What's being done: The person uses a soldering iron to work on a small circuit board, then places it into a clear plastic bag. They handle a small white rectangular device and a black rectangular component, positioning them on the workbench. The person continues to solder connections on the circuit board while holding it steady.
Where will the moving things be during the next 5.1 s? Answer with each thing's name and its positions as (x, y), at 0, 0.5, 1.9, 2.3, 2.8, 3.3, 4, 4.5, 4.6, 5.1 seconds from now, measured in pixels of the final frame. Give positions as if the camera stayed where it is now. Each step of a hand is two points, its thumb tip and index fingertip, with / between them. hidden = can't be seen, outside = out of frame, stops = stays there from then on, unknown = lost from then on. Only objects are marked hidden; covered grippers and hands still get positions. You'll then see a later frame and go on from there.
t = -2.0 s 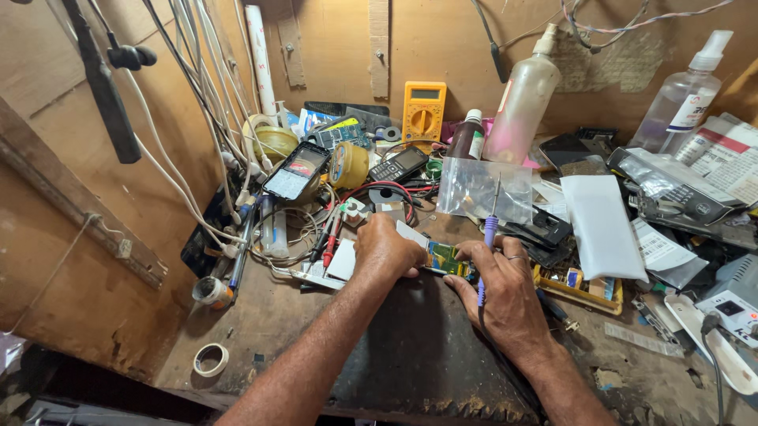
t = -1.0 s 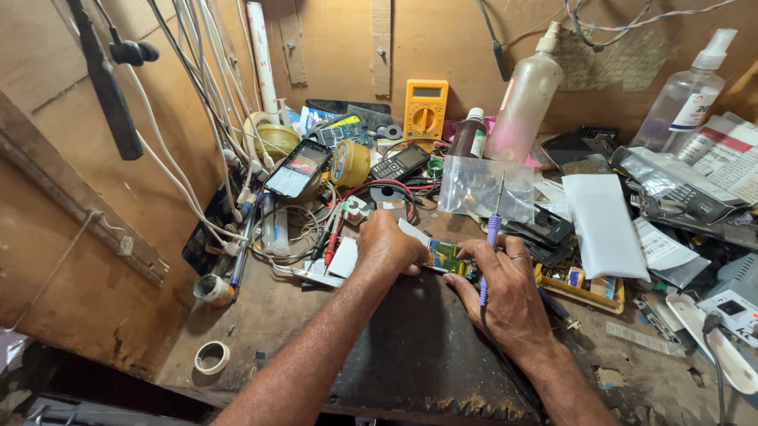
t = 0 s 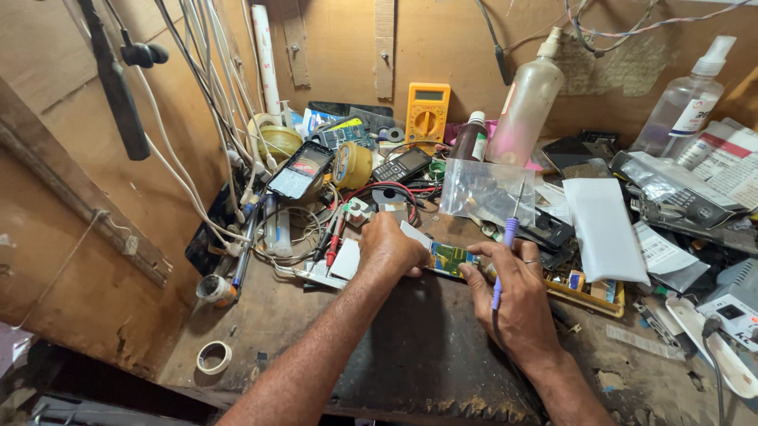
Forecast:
purple soldering iron: (508, 239) (507, 265) (503, 265) (506, 265) (504, 262) (502, 261) (497, 292) (492, 295) stops
left hand: (427, 257)/(407, 244) (427, 258)/(410, 245) (425, 252)/(407, 235) (422, 248)/(414, 234) (431, 251)/(417, 231) (428, 247)/(409, 224) (426, 242)/(410, 237) stops
right hand: (465, 268)/(474, 249) (510, 273)/(499, 227) (494, 268)/(500, 247) (491, 268)/(498, 247) (493, 266)/(502, 244) (492, 267)/(503, 246) (494, 285)/(494, 276) (487, 290)/(487, 281) stops

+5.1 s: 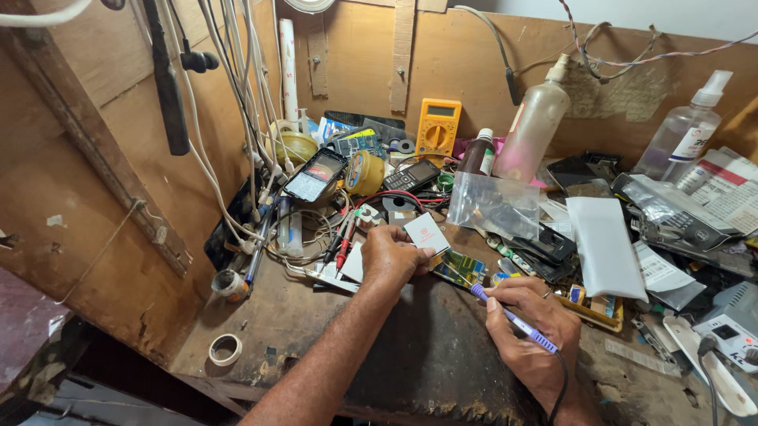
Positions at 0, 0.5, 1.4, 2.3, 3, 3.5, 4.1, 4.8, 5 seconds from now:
purple soldering iron: (495, 305) (497, 303) (502, 258) (521, 263) (513, 262) stops
small white rectangular display panel: (426, 235) (427, 235) (397, 211) (399, 216) (402, 205) (421, 245) stops
left hand: (431, 251)/(417, 246) (431, 252)/(415, 244) (407, 227)/(392, 222) (409, 225)/(401, 225) (409, 213)/(394, 212) (422, 258)/(405, 240) (422, 264)/(409, 250) stops
right hand: (491, 299)/(491, 290) (494, 297)/(493, 289) (467, 289)/(483, 264) (475, 297)/(497, 277) (469, 301)/(489, 276) stops

